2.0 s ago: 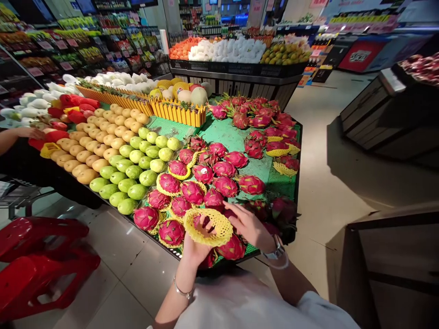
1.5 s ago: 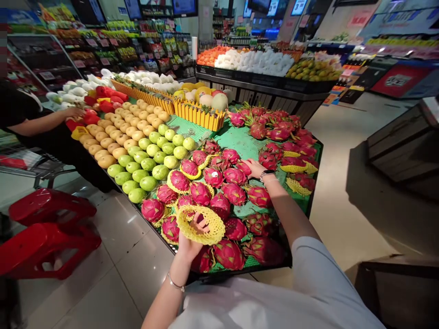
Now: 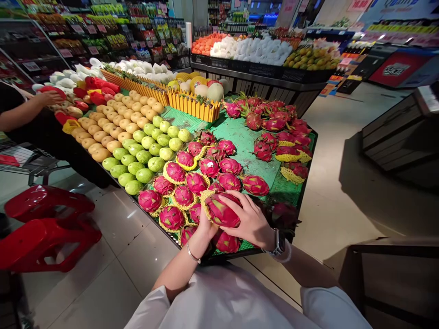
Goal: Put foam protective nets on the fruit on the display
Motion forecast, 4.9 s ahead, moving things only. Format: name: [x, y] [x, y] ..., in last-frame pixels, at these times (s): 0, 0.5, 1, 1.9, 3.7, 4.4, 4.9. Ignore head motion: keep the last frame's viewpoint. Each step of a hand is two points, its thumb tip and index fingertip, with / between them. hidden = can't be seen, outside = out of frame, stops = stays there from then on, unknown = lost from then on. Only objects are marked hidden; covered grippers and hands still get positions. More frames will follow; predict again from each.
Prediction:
yellow foam net: [205, 203] [207, 205] [242, 159] [251, 165] stops
pink dragon fruit: [224, 209] [224, 205] [252, 155] [247, 156] stops
yellow foam net: hidden hidden hidden hidden outside [180, 260] [171, 243]
left hand: [208, 197]/[215, 194] [207, 191]/[219, 193] [227, 145]/[234, 145] [156, 206]/[160, 203] [193, 263]/[197, 267] [165, 273]/[183, 248] [157, 238]/[170, 230]
right hand: [220, 223]/[216, 196] [240, 206]/[232, 188] [255, 151]/[255, 148] [278, 173]/[281, 164] outside [169, 265]/[175, 257] [170, 252]/[174, 241]

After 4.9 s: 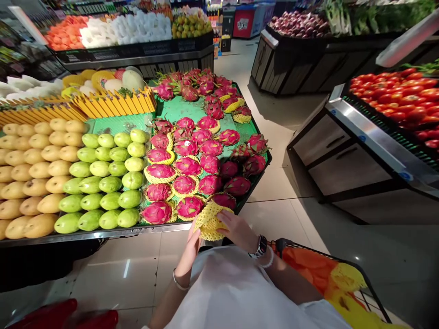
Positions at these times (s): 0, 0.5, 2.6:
yellow foam net: [211, 221] [214, 207] [193, 213]
left hand: [199, 228]/[201, 216] [203, 200]/[209, 195] [179, 216]/[185, 207]
right hand: [216, 228]/[212, 218] [228, 200]/[218, 199] [181, 121]/[178, 111]

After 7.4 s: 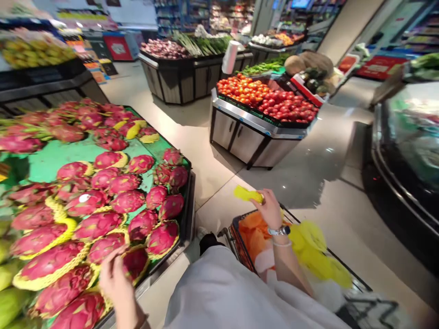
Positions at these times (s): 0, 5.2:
right hand: [251, 198]/[253, 196] [59, 311]/[75, 324]

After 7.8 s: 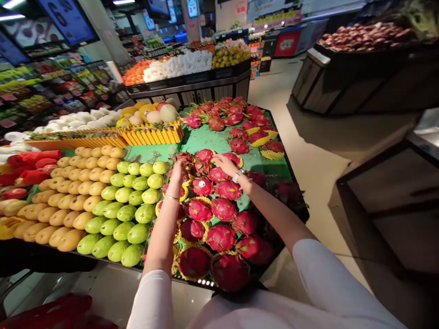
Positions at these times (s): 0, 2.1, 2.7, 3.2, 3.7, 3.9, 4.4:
bright yellow foam net: hidden [225, 321] [206, 262] [180, 279] [186, 280] [188, 274] [188, 252]
left hand: [183, 158]/[188, 158] [218, 295]/[221, 265] [182, 259]/[195, 246] [160, 280]/[171, 267] [167, 280]/[176, 270] [172, 274]/[178, 266] [170, 254]/[176, 246]
right hand: [212, 158]/[209, 157] [227, 312]/[222, 300] [217, 255]/[211, 241] unknown

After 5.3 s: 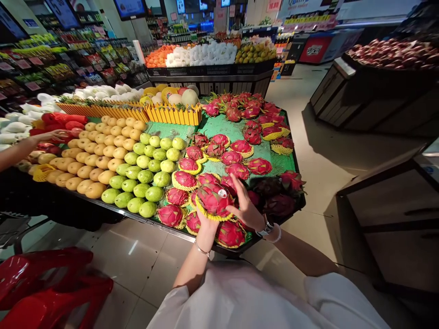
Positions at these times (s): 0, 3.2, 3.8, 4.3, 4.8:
bright yellow foam net: [212, 216] [204, 165] stops
dragon fruit with white sticker: [214, 198] [214, 160] stops
pale yellow foam net: hidden hidden [264, 266] [226, 239] [221, 238]
left hand: [197, 197]/[208, 187] [207, 212]/[212, 207] [235, 244]/[238, 227] [212, 237]/[218, 219] [209, 238]/[206, 221]

